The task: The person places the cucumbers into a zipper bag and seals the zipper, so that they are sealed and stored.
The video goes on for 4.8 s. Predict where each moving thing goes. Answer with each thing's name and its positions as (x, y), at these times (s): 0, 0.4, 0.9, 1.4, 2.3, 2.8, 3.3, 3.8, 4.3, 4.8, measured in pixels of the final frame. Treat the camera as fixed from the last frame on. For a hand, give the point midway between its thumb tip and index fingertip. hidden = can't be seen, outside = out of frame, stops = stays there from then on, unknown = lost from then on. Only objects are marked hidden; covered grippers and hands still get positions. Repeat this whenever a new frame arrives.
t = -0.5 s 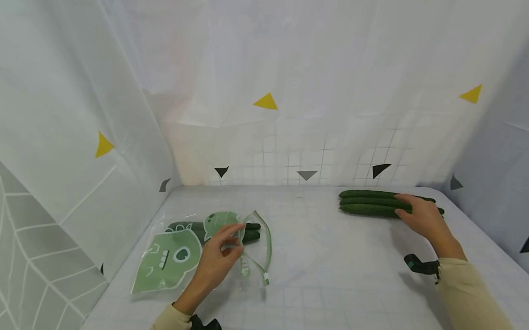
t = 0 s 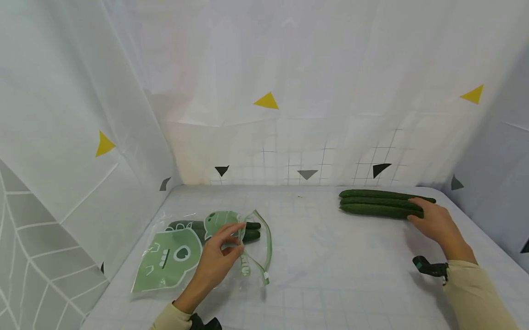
green cucumber: (385, 211) (385, 210) (385, 211) (387, 215) (388, 220) (388, 219) (389, 219) (386, 216) (384, 215) (374, 212)
right hand: (416, 210) (420, 214) (420, 218) (423, 223) (422, 226) (423, 226) (425, 227) (423, 225) (421, 222) (411, 218)

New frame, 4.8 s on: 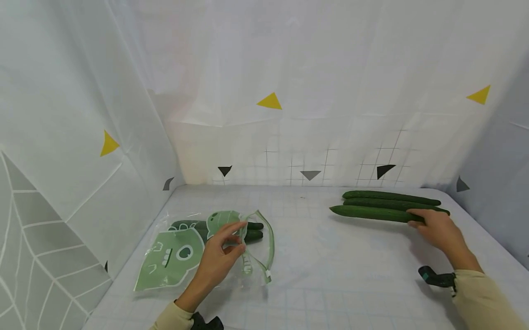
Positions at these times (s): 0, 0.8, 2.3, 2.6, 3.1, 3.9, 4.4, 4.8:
green cucumber: (378, 214) (358, 211) (328, 220) (318, 224) (302, 230) (275, 237) (263, 243) (261, 245)
right hand: (416, 220) (393, 216) (363, 222) (354, 226) (339, 230) (314, 237) (302, 245) (300, 248)

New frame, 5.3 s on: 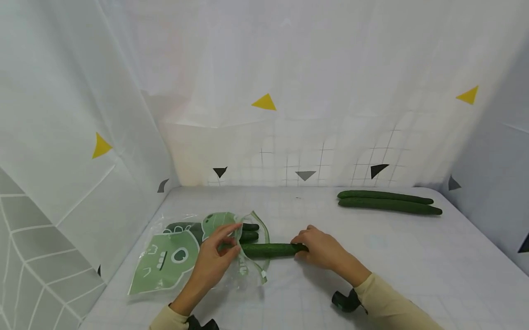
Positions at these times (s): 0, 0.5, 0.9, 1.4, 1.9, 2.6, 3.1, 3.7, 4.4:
green cucumber: (260, 250) (260, 247) (254, 243) (247, 241) (242, 241) (233, 242) (227, 242) (221, 243) (220, 244)
right hand: (300, 253) (298, 249) (292, 245) (283, 244) (276, 243) (264, 243) (257, 243) (248, 246) (246, 246)

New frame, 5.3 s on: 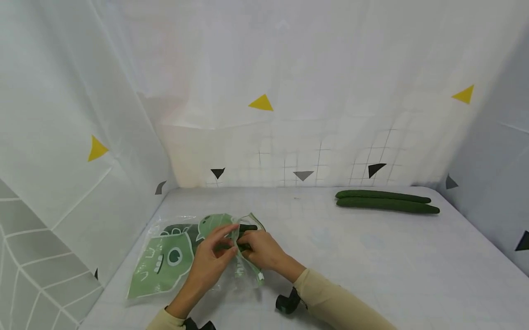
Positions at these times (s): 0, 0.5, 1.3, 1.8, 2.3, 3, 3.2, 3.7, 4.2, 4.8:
right hand: (245, 250) (253, 250) (297, 228) (314, 219) (335, 214) (356, 209) (362, 208) (374, 204) (387, 202) (403, 203)

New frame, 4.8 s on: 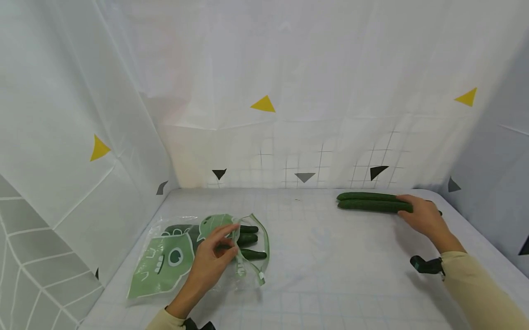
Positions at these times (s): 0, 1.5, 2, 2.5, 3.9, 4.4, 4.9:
green cucumber: (389, 206) (389, 209) (389, 209) hidden (370, 213) (362, 211) (351, 212)
right hand: (405, 206) (427, 216) (425, 217) unknown

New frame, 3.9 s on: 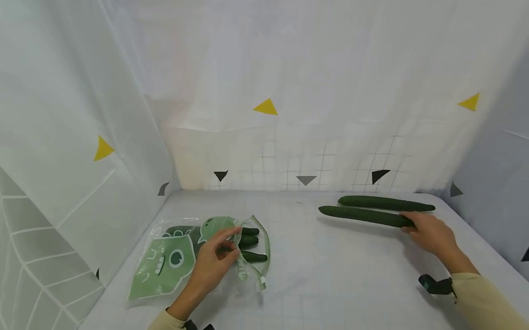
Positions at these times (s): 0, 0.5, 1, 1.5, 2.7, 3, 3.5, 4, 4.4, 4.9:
green cucumber: (372, 216) (363, 214) (352, 215) (344, 217) (323, 228) (316, 231) (305, 238) (297, 244) (292, 248) (285, 253)
right hand: (409, 226) (399, 224) (389, 225) (382, 227) (361, 234) (355, 236) (345, 241) (337, 246) (332, 250) (325, 253)

